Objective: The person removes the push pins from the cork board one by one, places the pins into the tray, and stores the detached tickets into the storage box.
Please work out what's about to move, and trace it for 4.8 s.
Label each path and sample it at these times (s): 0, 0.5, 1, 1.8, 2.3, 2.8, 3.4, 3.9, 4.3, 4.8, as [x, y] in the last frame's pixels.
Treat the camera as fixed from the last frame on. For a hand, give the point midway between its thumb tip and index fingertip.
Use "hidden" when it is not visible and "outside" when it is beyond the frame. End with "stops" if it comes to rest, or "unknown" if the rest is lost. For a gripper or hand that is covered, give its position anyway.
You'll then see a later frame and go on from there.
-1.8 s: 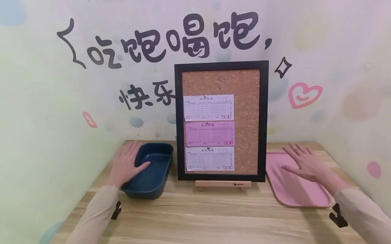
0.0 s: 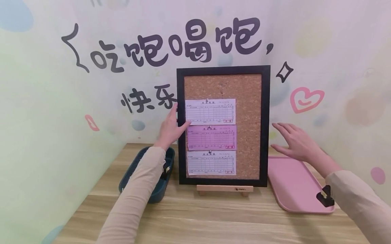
right hand: [272, 135] [263, 126] [252, 118] [217, 107] [209, 102] stops

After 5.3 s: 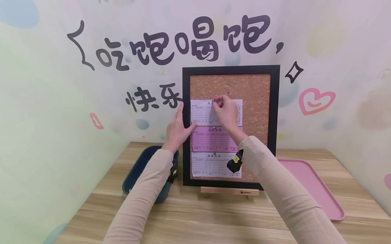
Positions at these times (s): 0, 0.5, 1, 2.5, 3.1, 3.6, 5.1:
small metal push pin: [213, 101] [213, 101] [213, 101] [213, 101] [212, 101] [216, 102] [219, 109]
left hand: [189, 113] [190, 113] [189, 113] [189, 113] [189, 113] [189, 113] [197, 103]
right hand: [214, 101] [214, 102] [214, 102] [213, 102] [213, 102] [216, 104] [220, 111]

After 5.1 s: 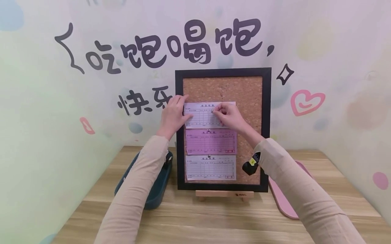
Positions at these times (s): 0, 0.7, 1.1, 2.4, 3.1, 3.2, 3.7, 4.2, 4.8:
white paper ticket: [210, 116] [210, 116] [210, 116] [199, 114] [181, 127] [177, 130] [160, 144] [149, 159] [146, 171]
small metal push pin: [213, 112] [212, 112] [212, 112] [229, 124] [244, 140] [248, 142] [269, 152] [283, 165] [292, 181]
left hand: [190, 105] [187, 107] [186, 108] [173, 109] [155, 125] [151, 129] [132, 145] [123, 162] [127, 177]
right hand: [213, 113] [213, 113] [213, 114] [229, 126] [244, 142] [247, 144] [269, 154] [283, 167] [292, 183]

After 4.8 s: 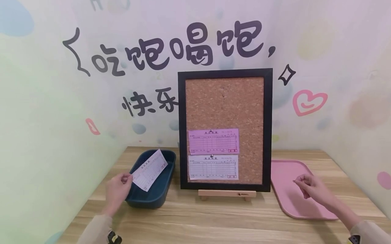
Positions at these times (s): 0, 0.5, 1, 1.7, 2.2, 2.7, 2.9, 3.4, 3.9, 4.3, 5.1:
white paper ticket: [150, 170] [155, 173] [157, 179] stops
small metal push pin: [294, 181] [291, 191] [289, 197] [288, 197] [288, 196] [288, 197] [289, 197] [289, 197] [289, 197] [289, 197] hidden
left hand: [131, 176] [138, 179] [142, 183] [144, 186] [144, 188] [142, 183] [146, 176] [168, 156] [182, 144] [185, 142] [186, 142]
right hand: [294, 183] [292, 191] [288, 197] [288, 197] [288, 197] [289, 197] [290, 192] [287, 170] [278, 150] [258, 142] [222, 139]

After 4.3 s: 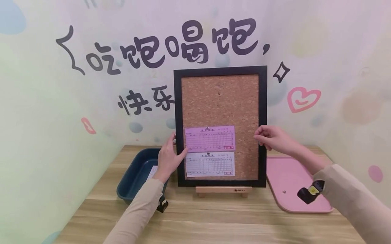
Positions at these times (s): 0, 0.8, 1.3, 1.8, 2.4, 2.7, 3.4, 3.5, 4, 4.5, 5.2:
right hand: [253, 139] [218, 137] [213, 134] [209, 130] stops

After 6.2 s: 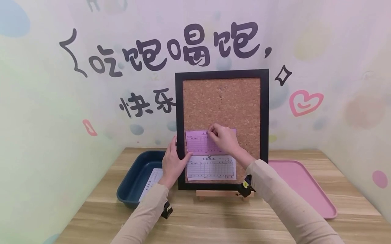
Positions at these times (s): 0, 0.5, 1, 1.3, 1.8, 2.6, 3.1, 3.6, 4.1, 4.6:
small metal push pin: [208, 131] [208, 132] [215, 136] [218, 138] [220, 140] stops
left hand: [184, 144] [184, 144] [183, 144] [183, 143] [183, 140] [190, 133] [191, 135] [190, 135] [189, 137] [189, 138]
right hand: [208, 132] [209, 134] [215, 138] [219, 140] [220, 143] stops

